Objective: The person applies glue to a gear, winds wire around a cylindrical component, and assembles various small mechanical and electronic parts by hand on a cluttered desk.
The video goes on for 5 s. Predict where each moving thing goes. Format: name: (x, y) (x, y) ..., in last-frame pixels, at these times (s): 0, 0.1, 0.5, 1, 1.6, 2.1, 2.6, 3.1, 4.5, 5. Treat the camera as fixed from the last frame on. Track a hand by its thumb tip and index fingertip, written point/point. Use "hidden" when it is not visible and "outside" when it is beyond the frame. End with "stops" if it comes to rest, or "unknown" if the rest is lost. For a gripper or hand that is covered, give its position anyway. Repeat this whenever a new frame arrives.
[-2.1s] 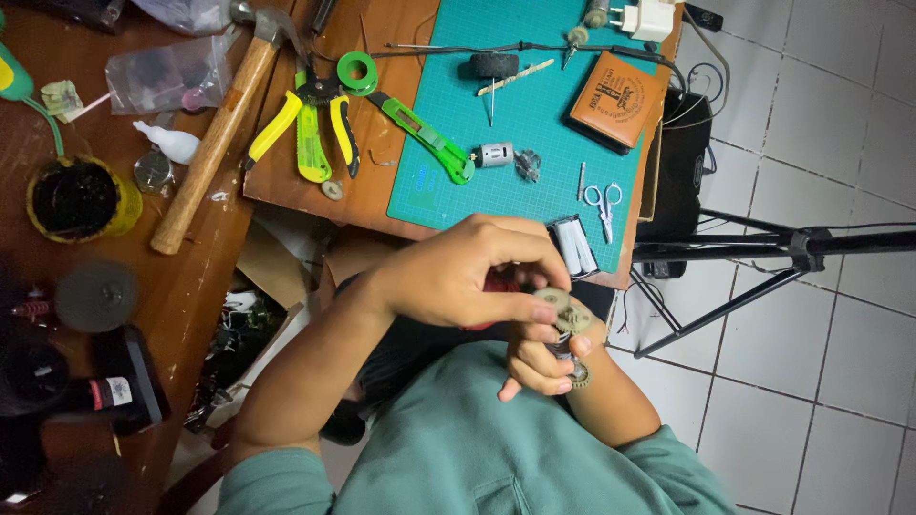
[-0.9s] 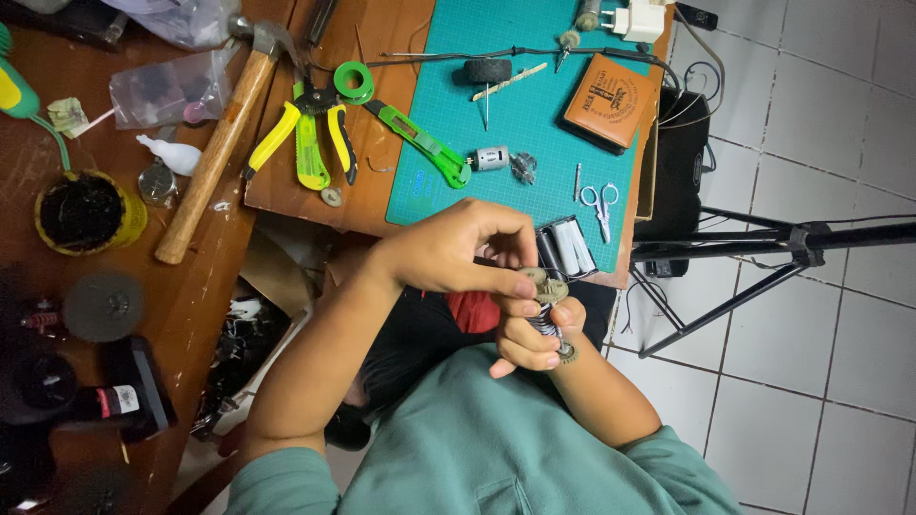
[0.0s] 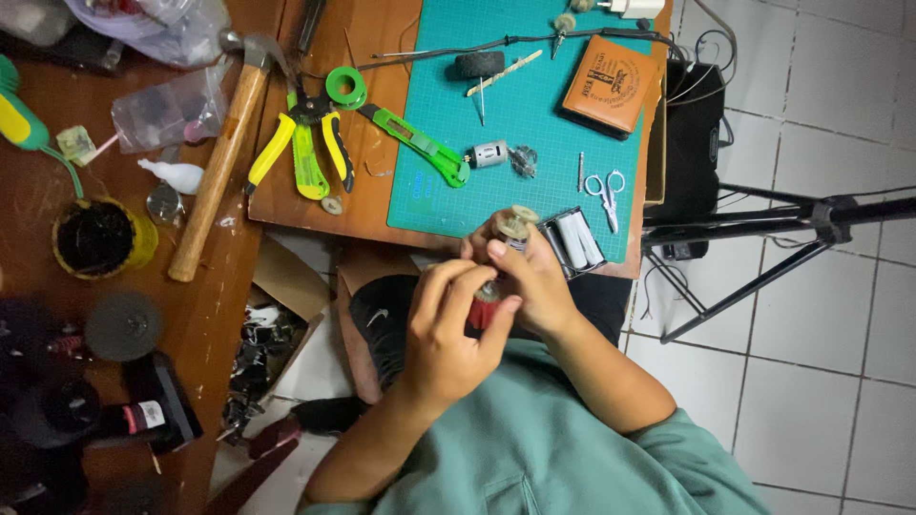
black cylindrical motor with gear: (510, 246) (506, 242) (505, 242) (501, 244) (500, 247) (500, 244) (499, 243) (512, 244) (520, 232) (526, 234)
beige gear on metal shaft: (511, 229) (503, 227) (493, 228) (487, 233) (489, 238) (492, 236) (492, 236) (507, 236) (527, 219) (531, 220)
left hand: (510, 296)/(489, 266) (496, 287)/(481, 262) (481, 280)/(472, 260) (480, 283)/(469, 266) (476, 288)/(470, 273) (483, 289)/(473, 272) (483, 288)/(472, 270) (490, 290)/(480, 272) outside outside
right hand: (493, 244)/(493, 241) (486, 243)/(483, 229) (475, 246)/(483, 222) (468, 251)/(480, 228) (471, 254)/(479, 231) (474, 251)/(480, 232) (473, 253)/(477, 230) (485, 253)/(489, 235) (515, 235)/(508, 222) (518, 238)/(511, 229)

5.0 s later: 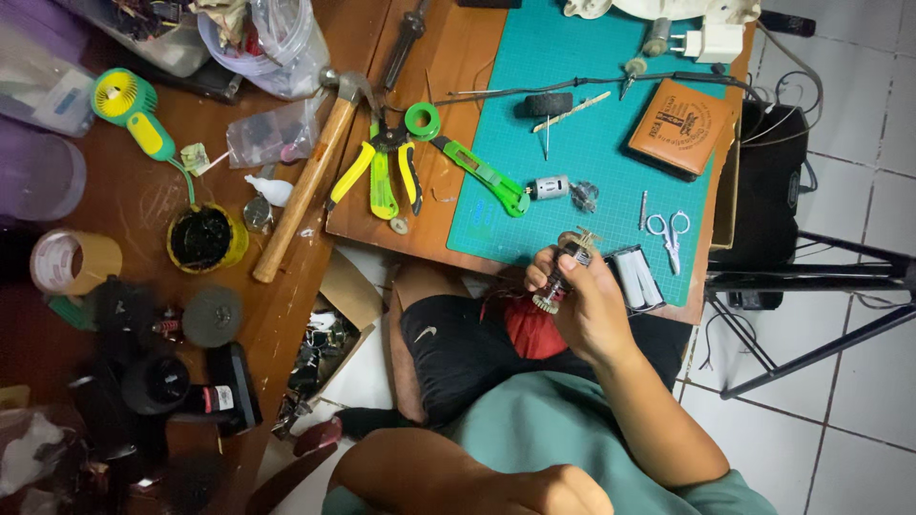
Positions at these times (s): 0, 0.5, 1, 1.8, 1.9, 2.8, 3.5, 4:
black cylindrical motor with gear: (575, 256) (574, 254) (578, 254) (595, 227) (582, 228) (561, 214) stops
beige gear on metal shaft: (581, 243) (580, 241) (585, 241) (552, 208) (552, 213) (581, 248) (618, 224) (598, 243)
small beige gear: (545, 303) (545, 302) (547, 298) (508, 254) (500, 254) hidden hidden hidden
thin metal sleeve: (558, 279) (556, 278) (560, 276) (528, 234) (525, 234) (539, 265) (574, 224) (563, 249)
left hand: outside outside (578, 474)/(571, 394) (516, 264)/(508, 242) (508, 260)/(498, 238) (531, 285)/(515, 266) (518, 236)/(505, 221) (549, 252)/(539, 252)
right hand: (566, 259)/(561, 250) (565, 257)/(560, 255) (570, 253)/(564, 252) (580, 243)/(588, 201) (580, 251)/(564, 210) (569, 262)/(569, 252) (599, 235)/(614, 207) (579, 258)/(591, 230)

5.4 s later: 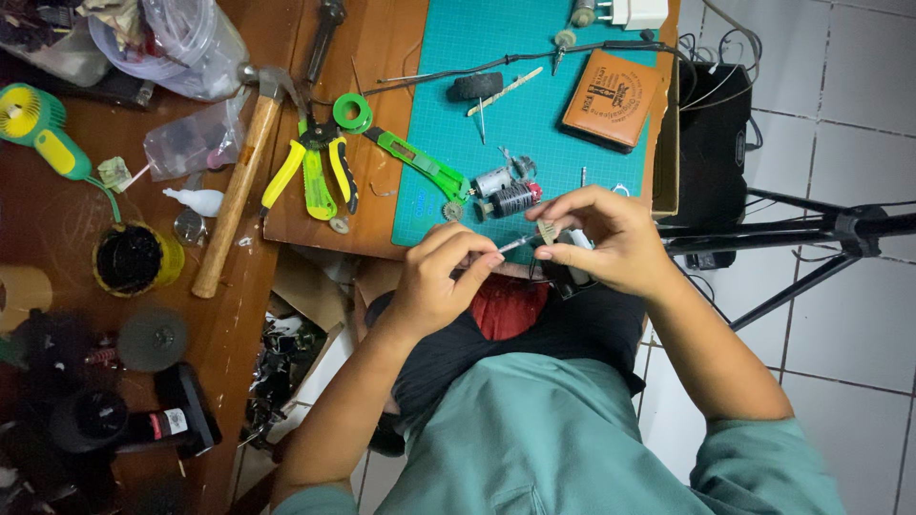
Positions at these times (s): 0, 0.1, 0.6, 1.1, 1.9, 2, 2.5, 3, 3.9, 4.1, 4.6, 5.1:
beige gear on metal shaft: (547, 230) (555, 224) (572, 214) (572, 215) (534, 297) (537, 299) (531, 304) (534, 308) (525, 300) (525, 302) (525, 283) (538, 267)
thin metal sleeve: (510, 246) (501, 244) (501, 228) stops
left hand: (496, 254)/(488, 252) (488, 251)/(479, 247) (499, 238)/(494, 230) (499, 235)/(490, 226) (516, 315)/(497, 327) (517, 317)/(500, 329) (522, 323)/(493, 342) (522, 317)/(490, 337) (517, 319)/(489, 340) (517, 320)/(489, 340) (491, 320)/(479, 312) (463, 318)/(458, 311)
right hand: (545, 256)/(549, 217) (554, 248)/(567, 209) (570, 232)/(591, 197) (574, 231)/(596, 206) (532, 319)/(530, 282) (534, 324)/(530, 284) (542, 328)/(529, 284) (540, 319)/(535, 292) (542, 317)/(535, 263) (541, 321)/(537, 260) (534, 303)/(530, 257) (548, 284)/(548, 253)

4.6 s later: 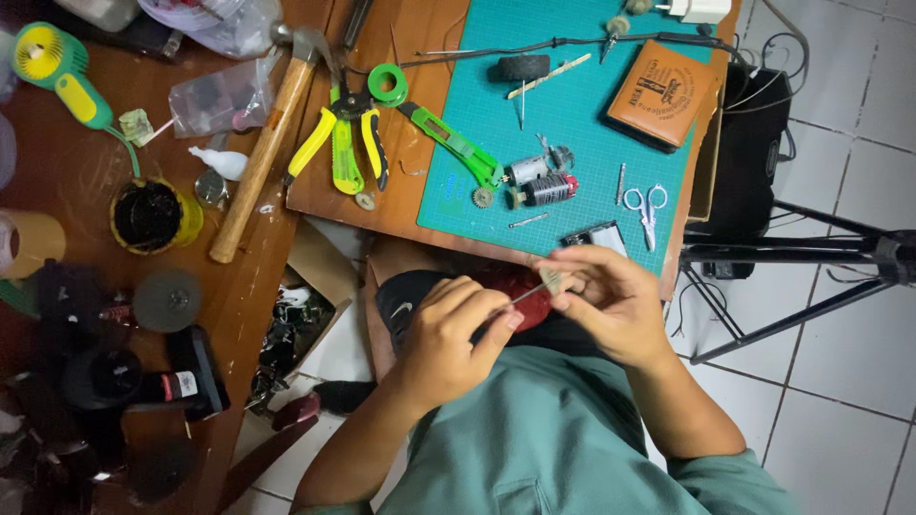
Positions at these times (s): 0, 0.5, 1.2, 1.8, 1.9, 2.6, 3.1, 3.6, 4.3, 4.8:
beige gear on metal shaft: (552, 280) (567, 264) (569, 267) (566, 269) (564, 269) (562, 273) (555, 275) (552, 279) (552, 274) (523, 276)
left hand: (515, 315)/(504, 305) (486, 310)/(482, 303) (500, 311)/(496, 306) (500, 312)/(496, 308) (501, 312)/(497, 310) (502, 314)/(498, 314) (501, 314)/(497, 312) (510, 314)/(503, 314) (511, 317)/(505, 315) (504, 305)/(501, 300)
right hand: (557, 300)/(558, 253) (573, 282)/(576, 250) (575, 284)/(579, 259) (572, 289)/(577, 260) (571, 288)/(576, 258) (568, 290)/(580, 261) (563, 292)/(575, 262) (562, 296)/(573, 262) (562, 290)/(573, 260) (550, 275)/(553, 240)

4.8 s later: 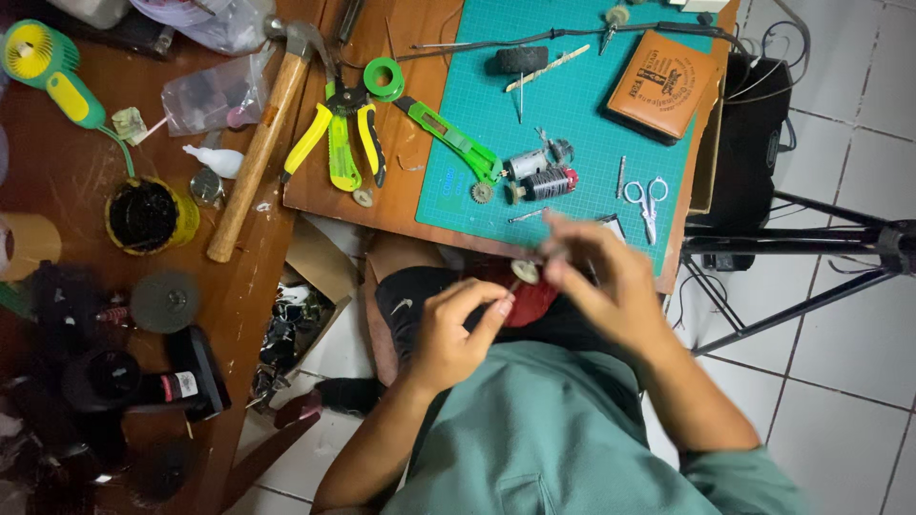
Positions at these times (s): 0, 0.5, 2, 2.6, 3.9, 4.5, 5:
black cylindrical motor with gear: (547, 183) (543, 185) (579, 165) (581, 182) (569, 193) (560, 194) (553, 196)
beige gear on metal shaft: (525, 272) (474, 244) (537, 144) (552, 158) (555, 178) (542, 184) (532, 180)
left hand: (506, 302)/(503, 297) (484, 280)/(486, 273) (543, 179)/(546, 181) (551, 199)/(552, 186) (541, 214)/(543, 196) (537, 218)/(534, 200) (530, 220)/(530, 200)
right hand: (552, 271)/(555, 235) (553, 204)/(542, 169) (602, 153)/(575, 147) (600, 180)/(570, 167) (551, 210)/(556, 169) (546, 209)/(552, 171) (544, 218)/(552, 170)

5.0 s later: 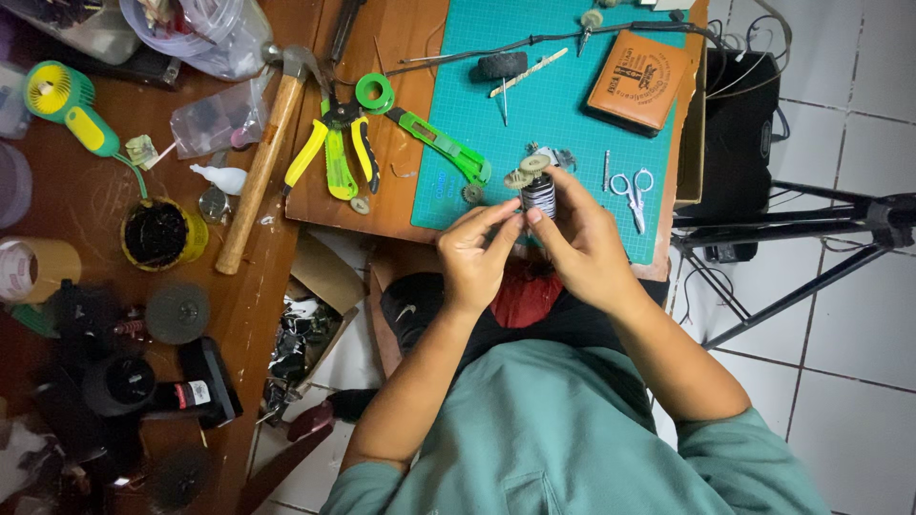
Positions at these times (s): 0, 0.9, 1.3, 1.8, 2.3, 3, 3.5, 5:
left hand: (520, 219)/(517, 200) (515, 222)/(514, 202) (513, 224)/(512, 204) (512, 224)/(512, 205) (512, 226)/(514, 207) (512, 227)/(512, 209) (514, 226)/(512, 211) (508, 227)/(507, 216)

